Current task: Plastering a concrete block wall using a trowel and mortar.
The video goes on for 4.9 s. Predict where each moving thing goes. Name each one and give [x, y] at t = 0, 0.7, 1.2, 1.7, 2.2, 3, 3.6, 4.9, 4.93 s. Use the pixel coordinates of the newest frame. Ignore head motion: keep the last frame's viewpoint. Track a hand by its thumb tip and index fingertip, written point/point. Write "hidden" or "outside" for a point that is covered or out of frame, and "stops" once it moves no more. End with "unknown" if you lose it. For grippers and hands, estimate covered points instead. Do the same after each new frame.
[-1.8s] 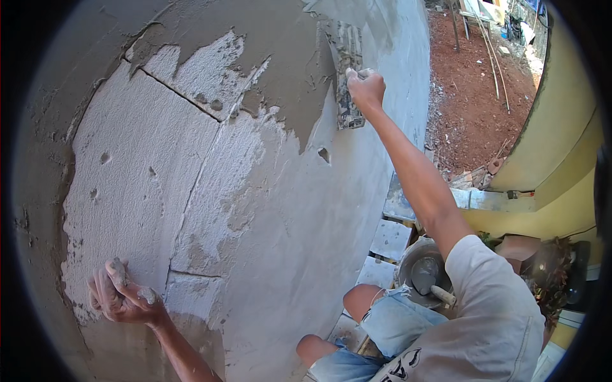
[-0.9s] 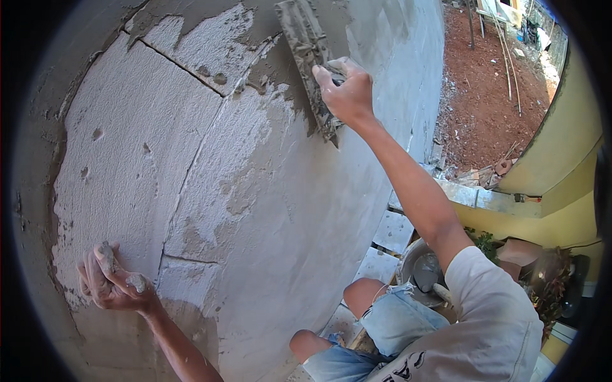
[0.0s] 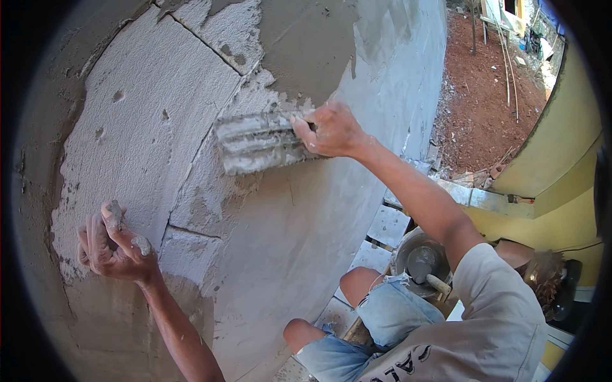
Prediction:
rectangular plastering trowel: [271, 140] [265, 111] [360, 64] [349, 13] [225, 17] [205, 12] [210, 8] outside outside
left hand: [108, 214]/[112, 201] [114, 220]/[109, 202] [111, 215]/[111, 204] [105, 224]/[108, 214] [114, 213]/[122, 219] [116, 202]/[128, 231] [126, 192]/[130, 219] [124, 190]/[130, 213] [125, 189]/[131, 212]
right hand: [300, 117]/[316, 127] [282, 140]/[301, 128] [361, 66]/[372, 76] [351, 3]/[362, 13] [240, 35]/[269, 35] [218, 12]/[249, 0] [229, 23]/[264, 19] outside outside

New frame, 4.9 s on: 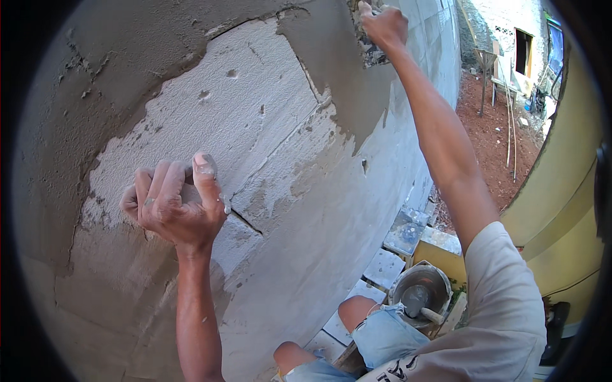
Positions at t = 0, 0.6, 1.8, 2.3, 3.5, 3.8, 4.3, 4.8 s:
rectangular plastering trowel: [365, 29] [347, 9] [299, 20] outside [330, 137] [335, 233] [375, 243] [383, 266]
left hand: [199, 157]/[192, 182] [195, 162]/[188, 185] [198, 160]/[194, 187] [204, 160]/[199, 190] [197, 159]/[193, 181] [187, 182]/[185, 165] [325, 304]/[333, 307] [365, 279]/[380, 275]
right hand: [352, 7]/[369, 14] outside [313, 8]/[325, 26] outside [349, 131]/[358, 142] [350, 227]/[356, 236] [388, 239]/[380, 246] [393, 265]/[389, 264]

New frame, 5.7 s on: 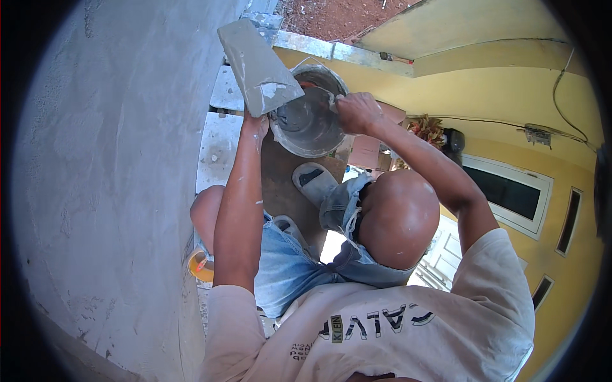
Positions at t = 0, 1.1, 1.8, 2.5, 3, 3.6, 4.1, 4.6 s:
rectangular plastering trowel: [258, 69] [295, 69] [308, 72] [335, 85] [314, 84] [278, 66] [240, 73] [302, 72]
small wooden-handled scooping trowel: [331, 103] [335, 124] [342, 127] [339, 134] [336, 139] [320, 154] [333, 121] [335, 72]
grey mortar bucket: [309, 111] [323, 123] [332, 127] [338, 145] [340, 134] [344, 113] [332, 107] [332, 107]
left hand: [257, 91]/[254, 79] [284, 75]/[296, 74] [296, 78]/[310, 78] [328, 96]/[337, 95] [311, 85]/[316, 80] [281, 80]/[282, 74] [245, 88]/[241, 75] [311, 84]/[320, 76]
right hand: [345, 119]/[345, 111] [353, 145]/[347, 131] [350, 147]/[348, 135] [350, 147]/[350, 140] [348, 146]/[352, 139] [329, 157]/[323, 158] [352, 144]/[346, 143] [345, 115]/[345, 99]

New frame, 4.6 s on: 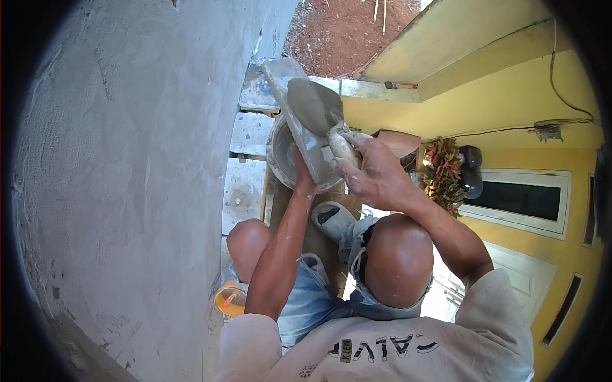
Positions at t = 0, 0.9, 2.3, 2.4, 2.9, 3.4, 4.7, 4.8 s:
rectangular plastering trowel: [304, 124] [309, 135] [270, 129] [267, 132] [257, 127] [152, 45] hidden hidden
small wooden-handled scooping trowel: [327, 122] [339, 130] [326, 166] [328, 165] hidden hidden [338, 165] [338, 165]
left hand: [313, 134]/[321, 125] [283, 158]/[302, 141] [255, 159]/[268, 145] [254, 157]/[267, 141] [229, 159]/[242, 135] [148, 208]/[163, 184] [72, 265]/[97, 260] [74, 264]/[98, 258]
right hand: [338, 159]/[338, 145] [342, 154]/[345, 135] [334, 170]/[346, 162] [334, 168]/[348, 159] [306, 100]/[271, 96] [188, 8]/[152, 24] unknown

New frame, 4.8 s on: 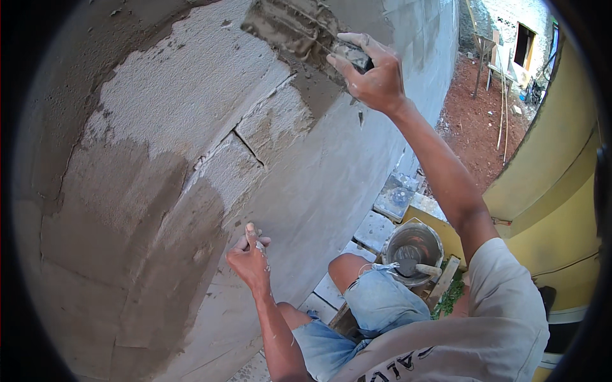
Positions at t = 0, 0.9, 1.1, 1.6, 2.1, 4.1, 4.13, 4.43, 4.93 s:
rectangular plastering trowel: [306, 38] outside outside [258, 10] outside [304, 87] [296, 95] [376, 56] [321, 0]
right hand: [338, 51]/[357, 47] [291, 2]/outside outside [282, 25]/[307, 24] outside [335, 90]/[349, 101] [322, 102]/[338, 111] [375, 59]/[384, 71] outside/[349, 17]

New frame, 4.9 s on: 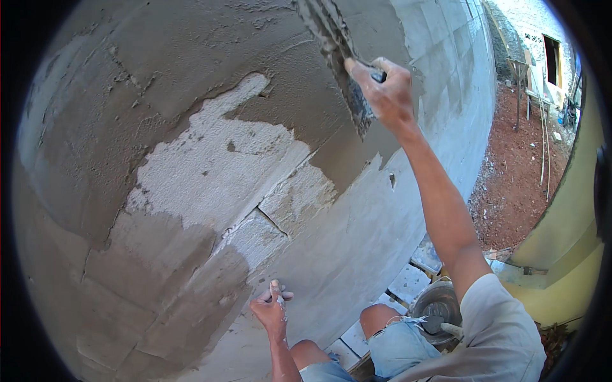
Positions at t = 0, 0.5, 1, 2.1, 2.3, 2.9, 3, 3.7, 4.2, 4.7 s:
rectangular plastering trowel: [339, 62] [207, 94] [342, 52] [90, 53] [117, 2] [109, 199] [91, 75] [219, 205] [281, 219] [327, 241]
left hand: [276, 278]/[284, 285] [280, 273]/[291, 282] [289, 269]/[298, 282] [294, 263]/[303, 273] [296, 263]/[304, 273] [294, 265]/[299, 274] [294, 265]/[299, 274] [290, 266]/[299, 277] [288, 268]/[298, 282] [320, 302]/[325, 305]
right hand: [358, 59]/[370, 77] [246, 53]/[275, 79] [353, 35]/[360, 49] [88, 25]/[107, 37] unknown

